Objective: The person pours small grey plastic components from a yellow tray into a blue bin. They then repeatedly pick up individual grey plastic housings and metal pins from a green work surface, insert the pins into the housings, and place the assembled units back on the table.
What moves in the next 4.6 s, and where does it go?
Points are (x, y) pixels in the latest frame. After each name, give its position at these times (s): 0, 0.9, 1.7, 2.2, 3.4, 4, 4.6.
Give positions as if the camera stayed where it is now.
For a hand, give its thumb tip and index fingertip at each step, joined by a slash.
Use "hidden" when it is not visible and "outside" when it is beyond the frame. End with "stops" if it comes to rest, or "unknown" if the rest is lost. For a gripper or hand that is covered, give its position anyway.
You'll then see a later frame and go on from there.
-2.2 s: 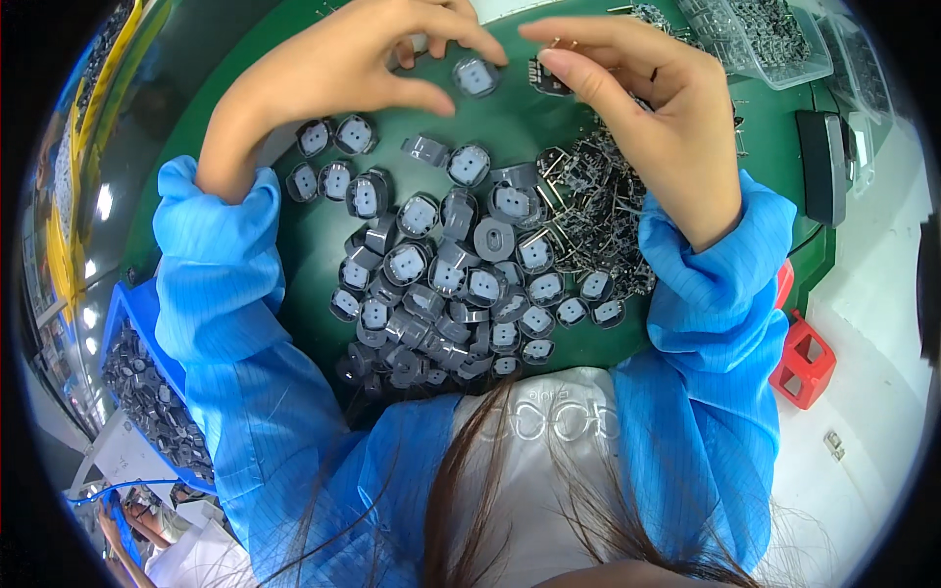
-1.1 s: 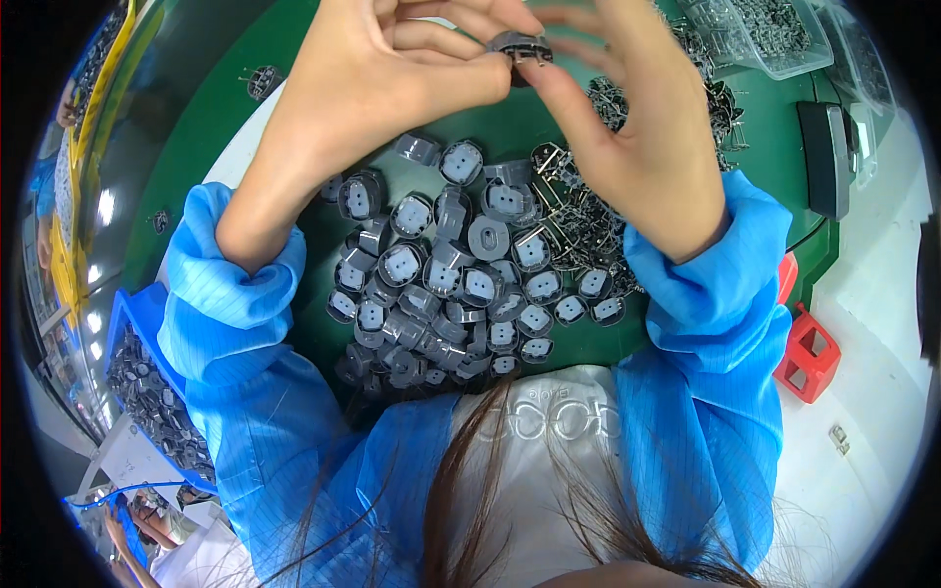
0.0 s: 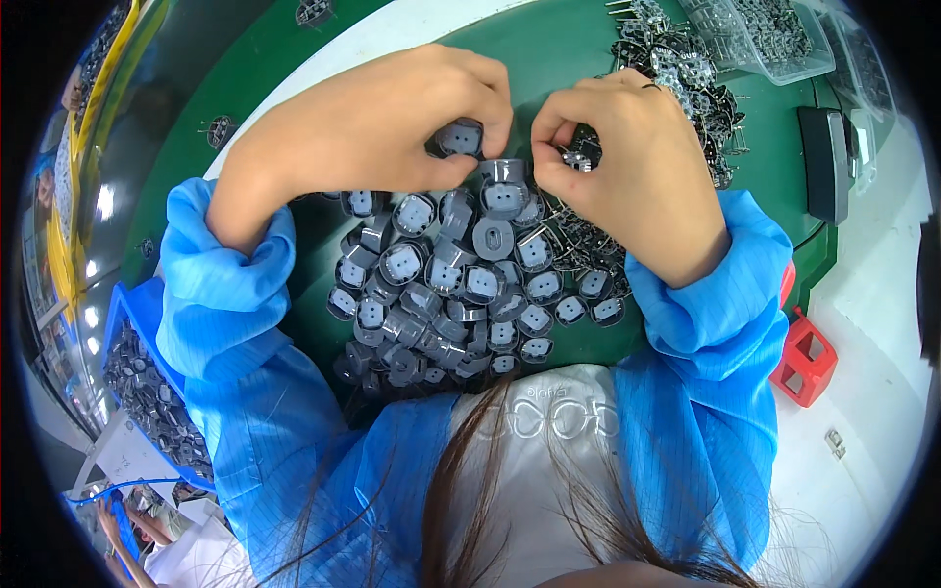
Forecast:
grey plastic housing: (459, 140) (466, 82) (489, 71) (528, 77) hidden (300, 13) (300, 13)
grey plastic housing: (503, 171) (503, 171) (503, 171) (503, 171) (503, 171) (497, 51) (518, 62)
black board with metal pins: hidden hidden (570, 107) (542, 78) hidden (300, 13) (300, 13)
black board with metal pins: hidden hidden hidden hidden hidden (568, 58) (549, 42)
left hand: (447, 163)/(484, 142) (448, 102)/(474, 57) (467, 95)/(506, 59) (486, 107)/(517, 55) outside (468, 75)/(511, 50) (511, 66)/(519, 41)
right hand: (551, 148)/(546, 129) (597, 140)/(597, 116) (571, 88)/(559, 62) (552, 63)/(548, 31) (573, 75)/(592, 46) (566, 50)/(566, 20) (561, 53)/(561, 24)

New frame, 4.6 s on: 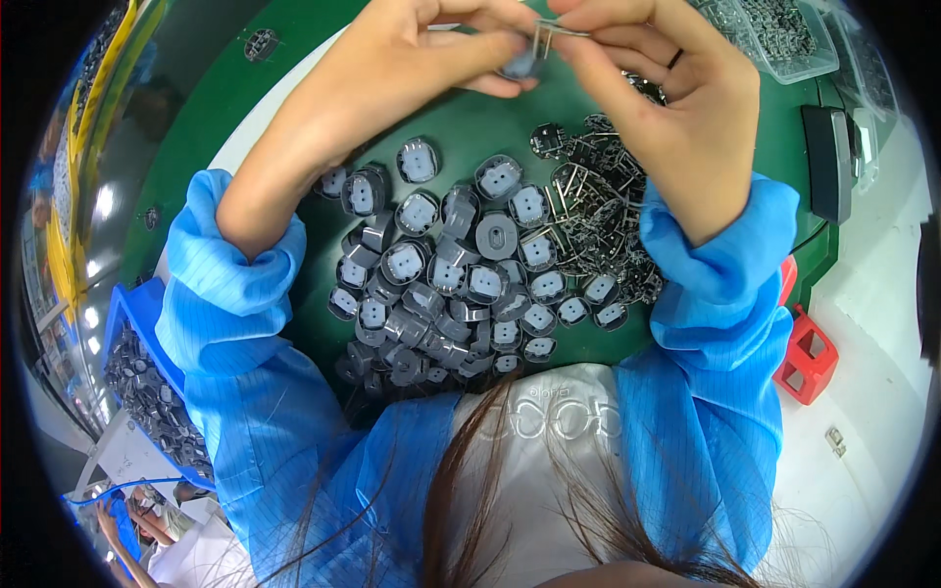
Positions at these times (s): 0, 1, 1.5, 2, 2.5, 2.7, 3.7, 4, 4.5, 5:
grey plastic housing: (518, 59) (531, 62) (530, 67) (528, 59) (507, 32) (463, 24) (273, 32) stops
grey plastic housing: (498, 178) (498, 178) (498, 178) (498, 178) (498, 178) (498, 178) (435, 60) (447, 73) (469, 63) (515, 68)
black board with metal pins: (548, 38) (543, 65) (544, 70) (531, 64) (508, 34) (463, 25) (273, 32) stops
black board with metal pins: hidden hidden hidden hidden hidden hidden (562, 39) (546, 52) (521, 68) (526, 69)
left hand: (510, 63)/(517, 37) (505, 92)/(528, 38) (527, 108)/(532, 58) (483, 69)/(515, 36) (458, 26)/(478, 2) outside (458, 79)/(430, 44) (429, 111)/(467, 52) (476, 87)/(473, 34) (494, 99)/(506, 44)
right hand: (561, 49)/(561, 20) (552, 49)/(552, 24) (553, 51)/(553, 28) (531, 72)/outside (566, 41)/outside (581, 28)/(577, 1) (551, 24)/outside (536, 45)/(538, 28) (526, 61)/(532, 43) (534, 54)/(536, 33)

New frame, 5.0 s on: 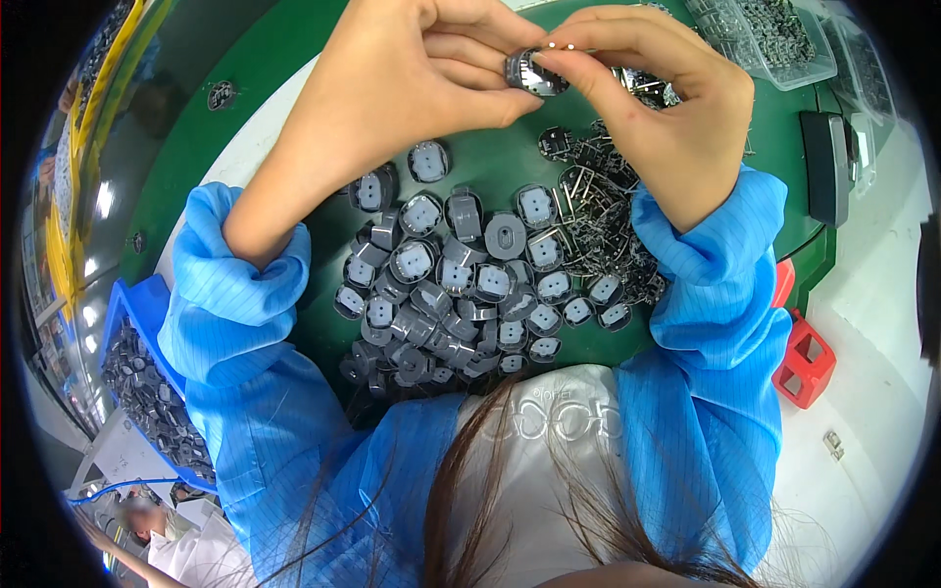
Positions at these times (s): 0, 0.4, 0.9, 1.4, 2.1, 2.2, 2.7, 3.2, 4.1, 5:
grey plastic housing: (528, 72) (532, 66) (531, 61) (397, 30) (270, 31) stops
grey plastic housing: (363, 131) (363, 131) (363, 131) (363, 131) (465, 94) (464, 95) (514, 88) (528, 77) (470, 11) (320, 25)
grey plastic housing: (428, 162) (428, 162) (428, 162) (428, 162) (428, 162) (428, 162) (428, 162) (428, 162) (428, 162) (479, 110)
grey plastic housing: (341, 175) (341, 175) (341, 175) (341, 175) (366, 152) (366, 143) stops
black board with metal pins: (544, 73) (543, 75) (543, 76) (401, 35) (270, 31) stops
black board with metal pins: hidden hidden hidden hidden (531, 112) (530, 108) (532, 97) (539, 79) hidden (320, 25)
black board with metal pins: hidden hidden hidden hidden hidden hidden (577, 123) (577, 123) (577, 123) (536, 98)
left hand: (504, 102)/(517, 49) (495, 87)/(510, 44) (505, 90)/(524, 52) outside (468, 104)/(434, 66) (453, 115)/(457, 65) (498, 123)/(507, 78) (521, 123)/(522, 77) (424, 5)/outside (470, 115)/(480, 73)
right hand: (546, 59)/(549, 39) (552, 61)/(539, 40) (534, 81)/(507, 28) (540, 155)/(559, 131) (535, 119)/(522, 86) (534, 115)/(532, 71) (532, 80)/(536, 48) (559, 67)/(557, 41) (573, 78)/(590, 63) (556, 88)/(561, 73)

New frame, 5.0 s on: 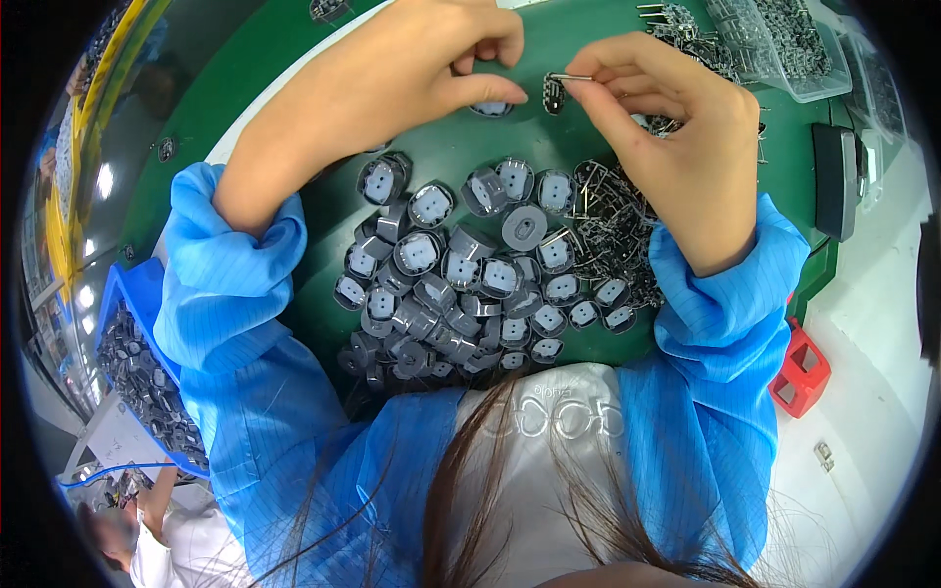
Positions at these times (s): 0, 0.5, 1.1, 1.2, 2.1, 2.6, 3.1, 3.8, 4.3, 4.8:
grey plastic housing: (493, 101) (530, 98) (557, 80) (563, 77) hidden hidden (316, 7) stops
grey plastic housing: (512, 179) (512, 179) (512, 179) (512, 179) (512, 179) (525, 121) (547, 72) (551, 60) (553, 65) (544, 51)
black board with metal pins: (556, 93) (548, 103) (569, 88) (571, 89) hidden hidden (316, 7) stops
black board with metal pins: hidden hidden hidden hidden (599, 72) (601, 62) (585, 35) (600, 40) (570, 67) (554, 66)
left hand: (482, 106)/(494, 63) (505, 129)/(524, 83) (531, 120)/(544, 75) (524, 109)/(540, 67) (410, 0)/outside (482, 148)/(532, 116) (533, 113)/(548, 59) (535, 93)/(544, 29) (537, 109)/(542, 57) (521, 79)/(537, 27)
right hand: (574, 83)/(580, 68) (561, 96)/(561, 76) (575, 69)/(568, 40) (574, 65)/(562, 23) (594, 87)/(588, 50) (593, 54)/(582, 47) (573, 88)/(556, 51) (596, 39)/(584, 6) (579, 53)/(590, 32) (548, 78)/(555, 21)

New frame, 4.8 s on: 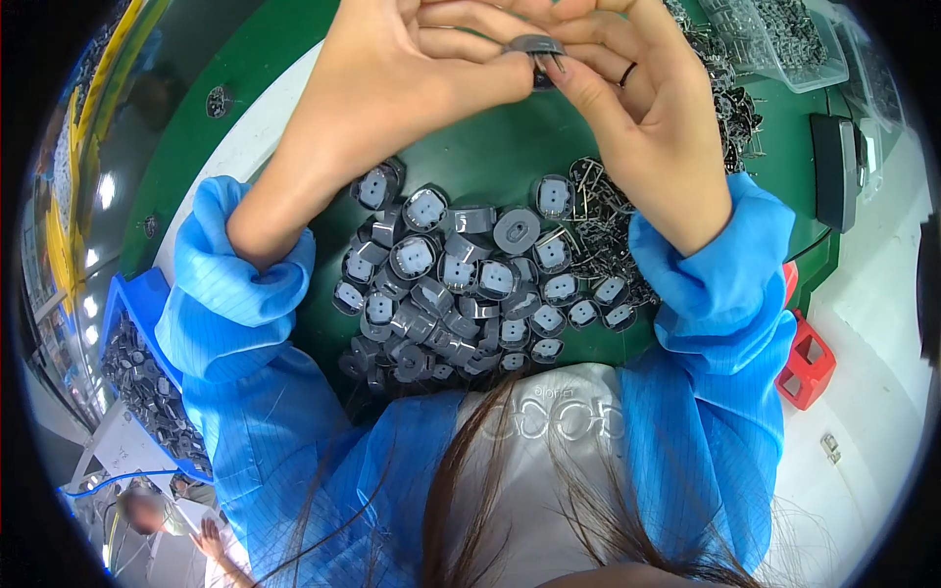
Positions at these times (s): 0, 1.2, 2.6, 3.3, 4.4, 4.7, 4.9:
grey plastic housing: (532, 50) (321, 16) stops
grey plastic housing: hidden (494, 63) (518, 58) hidden (257, 31) stops
grey plastic housing: (317, 124) (317, 124) (317, 124) (317, 124) (317, 124) (503, 72) (517, 74)
black board with metal pins: (543, 65) (321, 16) stops
black board with metal pins: hidden (560, 28) (522, 64) hidden (257, 31) stops
black board with metal pins: hidden hidden hidden (644, 75) (578, 78) (548, 76) (535, 76)
left hand: (511, 79)/(526, 26) (476, 108)/(501, 65) (476, 83)/(501, 38) outside (435, 126)/(454, 57) (486, 111)/(491, 55) (510, 125)/(498, 65)
right hand: (539, 77)/(543, 20) (571, 57)/(575, 41) (526, 4)/outside (645, 62)/(653, 31) (553, 87)/(551, 64) (542, 66)/(547, 50) (536, 57)/(542, 32)

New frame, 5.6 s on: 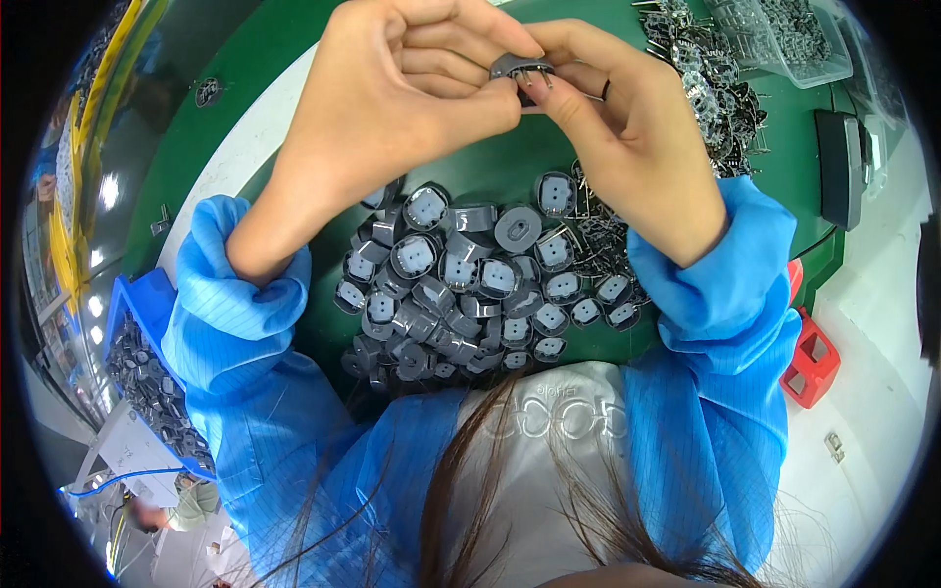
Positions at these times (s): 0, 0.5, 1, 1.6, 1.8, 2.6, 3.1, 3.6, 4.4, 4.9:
grey plastic housing: (519, 69) hidden hidden (275, 23) stops
grey plastic housing: (556, 193) (556, 193) (556, 193) (556, 193) (517, 96) (534, 80) (523, 59) (528, 60) (540, 36) (549, 56)
black board with metal pins: (528, 82) hidden hidden (275, 23) stops
black board with metal pins: hidden hidden (591, 131) (594, 69) (568, 84) (548, 85) (527, 69) (544, 73) (563, 38) (574, 63)
left hand: (474, 93)/(493, 55) outside (489, 180)/(548, 199) (502, 119)/(521, 86) (506, 110)/(526, 56) (502, 114)/(512, 55) (474, 77)/(492, 37) (510, 96)/(515, 39) (532, 83)/(542, 13) (530, 102)/(535, 31)
right hand: (493, 84)/(493, 57) (567, 147)/(560, 110) (610, 122)/(590, 94) (583, 73)/(570, 43) (561, 76)/(557, 51) (558, 70)/(562, 47) (533, 69)/(530, 15) (537, 85)/(497, 18) (563, 58)/outside (576, 48)/(580, 17)

